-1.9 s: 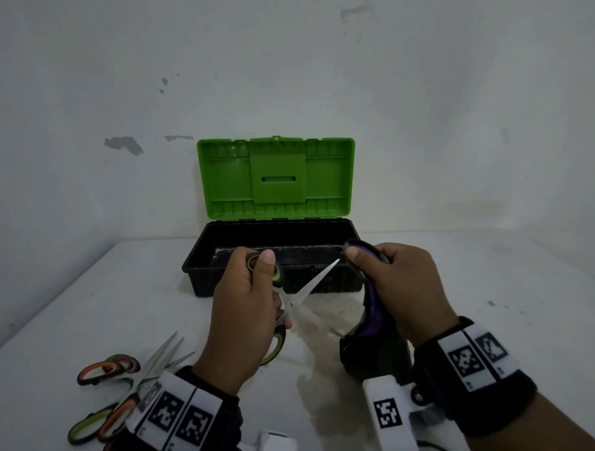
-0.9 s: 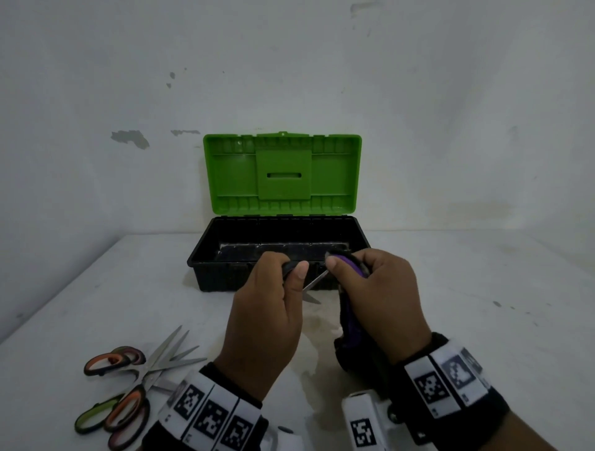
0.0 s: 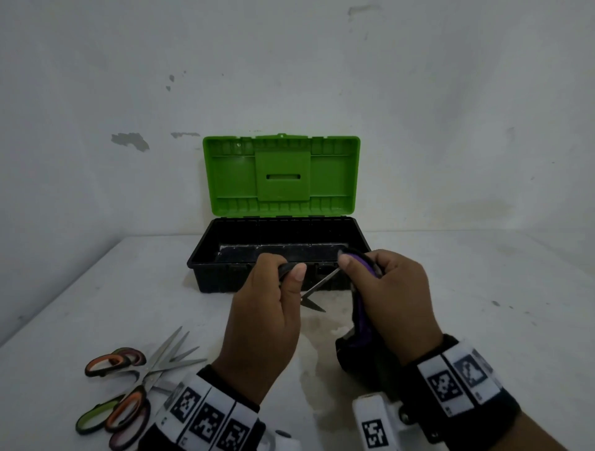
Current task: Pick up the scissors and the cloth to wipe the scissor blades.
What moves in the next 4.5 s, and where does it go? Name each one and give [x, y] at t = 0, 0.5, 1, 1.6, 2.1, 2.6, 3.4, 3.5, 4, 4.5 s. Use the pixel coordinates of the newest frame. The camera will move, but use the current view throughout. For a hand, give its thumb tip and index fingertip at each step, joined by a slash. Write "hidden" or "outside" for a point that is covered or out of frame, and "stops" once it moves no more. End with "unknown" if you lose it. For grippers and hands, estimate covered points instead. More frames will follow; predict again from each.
green and black handled scissors: [304, 299] [303, 299] [306, 300] [300, 302] [299, 307] [309, 342] [304, 293] [310, 291] [319, 295] [290, 305]
grey and purple cloth: [363, 335] [381, 350] [388, 349] [386, 343] [386, 346] [371, 328] [355, 344] [362, 349] [366, 359] [389, 337]
left hand: [301, 266]/[296, 277] [272, 251]/[284, 272] [284, 251]/[293, 271] [282, 254]/[287, 274] [281, 259]/[288, 279] [300, 283]/[298, 308] [308, 260]/[299, 281] [315, 264]/[306, 281] [328, 271]/[314, 283] [277, 249]/[276, 267]
right hand: [342, 255]/[357, 282] [330, 288]/[339, 294] [340, 267]/[347, 280] [347, 258]/[351, 271] [348, 263]/[354, 276] [362, 236]/[368, 251] [345, 308]/[341, 286] [337, 323]/[328, 292] [324, 327]/[323, 324] [383, 293]/[383, 299]

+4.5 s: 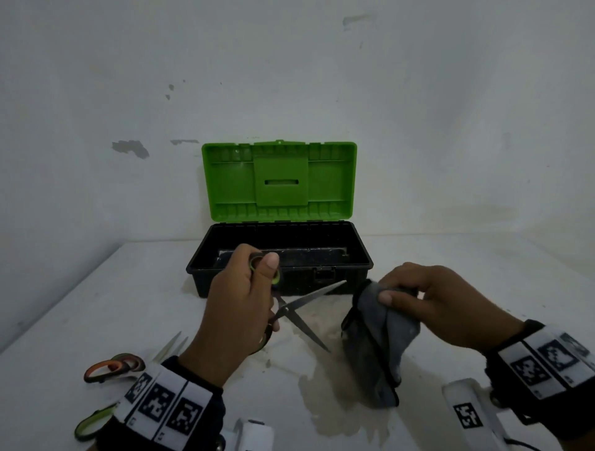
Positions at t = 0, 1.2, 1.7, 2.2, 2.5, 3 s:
green and black handled scissors: [286, 310] [305, 303] [289, 298] [269, 282] [277, 283] [303, 270]
grey and purple cloth: [378, 339] [338, 359] [352, 365] [380, 367] [373, 367] [373, 367]
left hand: [274, 254]/[273, 272] [275, 256]/[283, 276] [250, 253]/[264, 273] [222, 252]/[242, 264] [230, 262]/[249, 268] [257, 264]/[275, 267]
right hand: [379, 297]/[379, 303] [314, 309]/[316, 317] [340, 313]/[349, 330] [378, 315]/[387, 326] [375, 288]/[390, 305] [305, 300]/[304, 320]

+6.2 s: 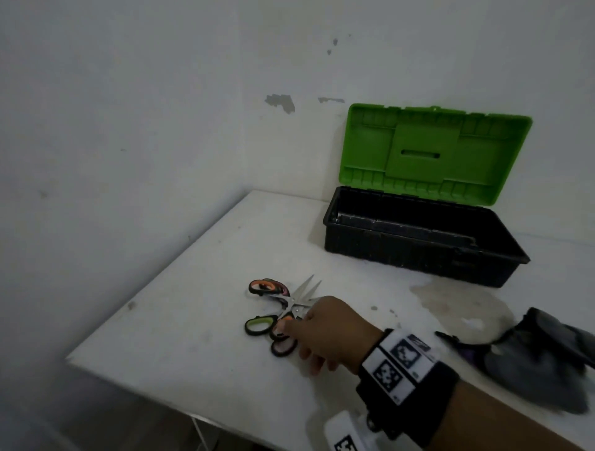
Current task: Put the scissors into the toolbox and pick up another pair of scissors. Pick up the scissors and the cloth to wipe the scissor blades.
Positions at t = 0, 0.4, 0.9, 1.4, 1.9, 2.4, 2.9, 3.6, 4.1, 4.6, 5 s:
grey and purple cloth: [535, 361] [535, 361] [535, 361] [535, 361] [535, 361] [522, 363] [577, 340] [538, 352] [510, 345] stops
orange and black handled scissors: [292, 300] hidden hidden hidden [517, 310] [490, 292] [489, 284] [483, 279] [481, 285] [491, 283] [487, 282]

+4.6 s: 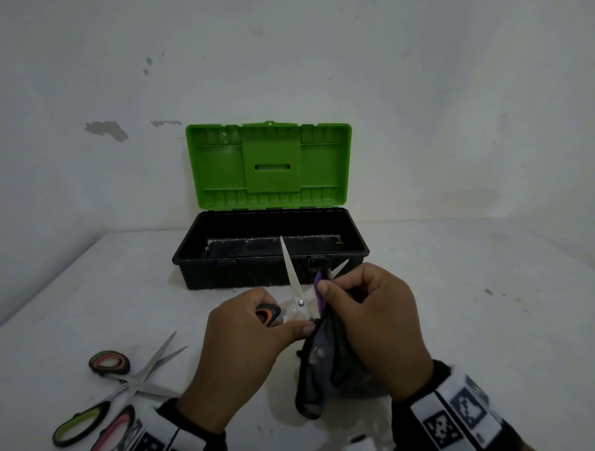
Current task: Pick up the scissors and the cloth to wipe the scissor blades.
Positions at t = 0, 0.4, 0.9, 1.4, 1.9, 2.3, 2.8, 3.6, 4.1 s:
grey and purple cloth: [332, 355] [332, 354] [341, 350] [346, 347] [352, 349] [352, 348] [336, 353] [343, 349] [340, 349]
orange and black handled scissors: [301, 302] [300, 301] [297, 299] [297, 298] [297, 299] [293, 293] [296, 299] [294, 294] [297, 292]
left hand: [320, 325]/[280, 323] [315, 323]/[278, 322] [315, 323]/[274, 318] [315, 326]/[273, 318] [315, 332]/[274, 318] [309, 314]/[271, 311] [308, 329]/[278, 314] [303, 323]/[273, 314] [307, 319]/[276, 311]
right hand: [321, 283]/[330, 289] [327, 276]/[337, 284] [337, 268]/[346, 279] [342, 263]/[350, 276] [339, 266]/[349, 279] [328, 268]/[338, 275] [320, 270]/[331, 282] [336, 262]/[346, 276] [333, 261]/[340, 275]

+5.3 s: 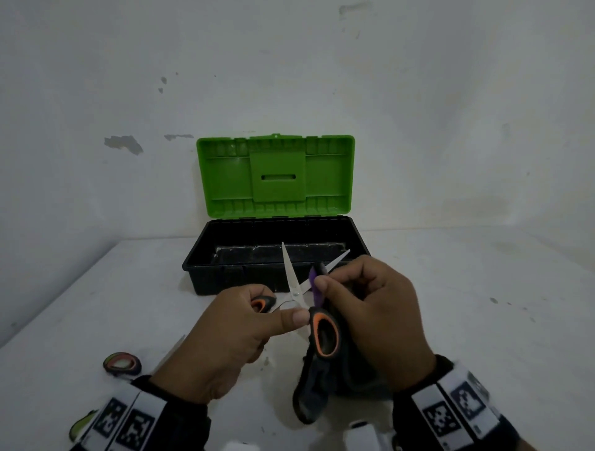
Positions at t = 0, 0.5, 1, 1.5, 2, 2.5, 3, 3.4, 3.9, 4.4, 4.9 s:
grey and purple cloth: [342, 361] [343, 358] [355, 340] [358, 343] [343, 379] [305, 382] [346, 387] [341, 348] [318, 373] [325, 362] [327, 349]
orange and black handled scissors: [297, 294] [294, 296] [294, 296] [294, 299] [294, 292] [293, 274] [261, 283] [277, 295] [271, 294] [278, 297] [279, 293]
left hand: [308, 317]/[268, 318] [307, 323]/[262, 322] [303, 321]/[263, 317] [307, 324]/[268, 317] [305, 314]/[274, 303] [252, 267]/[268, 264] [216, 253]/[242, 260] [237, 256]/[261, 266] [235, 258]/[261, 267] [241, 260]/[267, 272] [244, 255]/[269, 268]
right hand: [318, 280]/[330, 288] [325, 278]/[333, 286] [341, 261]/[350, 269] [349, 259]/[357, 270] [309, 326]/[316, 334] [284, 314]/[287, 321] [324, 331]/[334, 334] [307, 282]/[313, 283] [278, 294]/[286, 296] [298, 275]/[304, 284] [309, 263]/[316, 277]

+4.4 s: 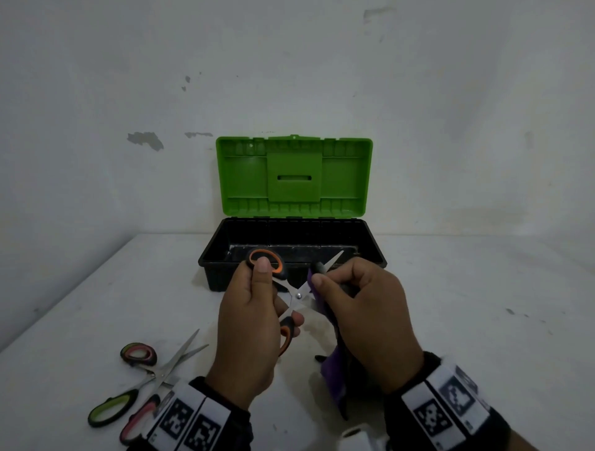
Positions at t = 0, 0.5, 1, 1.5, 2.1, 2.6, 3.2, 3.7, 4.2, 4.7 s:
grey and purple cloth: [342, 363] [344, 351] [356, 343] [361, 342] [367, 356] [370, 352] [373, 343] [374, 343] [392, 317] [344, 345]
orange and black handled scissors: [298, 296] [299, 292] [299, 291] [301, 292] [314, 295] [311, 298] [307, 292] [309, 292] [301, 295] [316, 286]
left hand: [263, 258]/[288, 271] [266, 253]/[289, 266] [267, 251]/[287, 265] [270, 249]/[290, 264] [279, 255]/[300, 265] [280, 258]/[300, 268] [277, 249]/[297, 259] [278, 251]/[297, 260] [286, 258]/[297, 267] [310, 278]/[309, 281]
right hand: [317, 275]/[323, 285] [328, 264]/[335, 278] [339, 256]/[346, 272] [348, 255]/[355, 273] [333, 289]/[344, 293] [345, 279]/[355, 289] [356, 262]/[365, 279] [355, 265]/[364, 280] [364, 250]/[371, 260] [327, 269]/[338, 284]

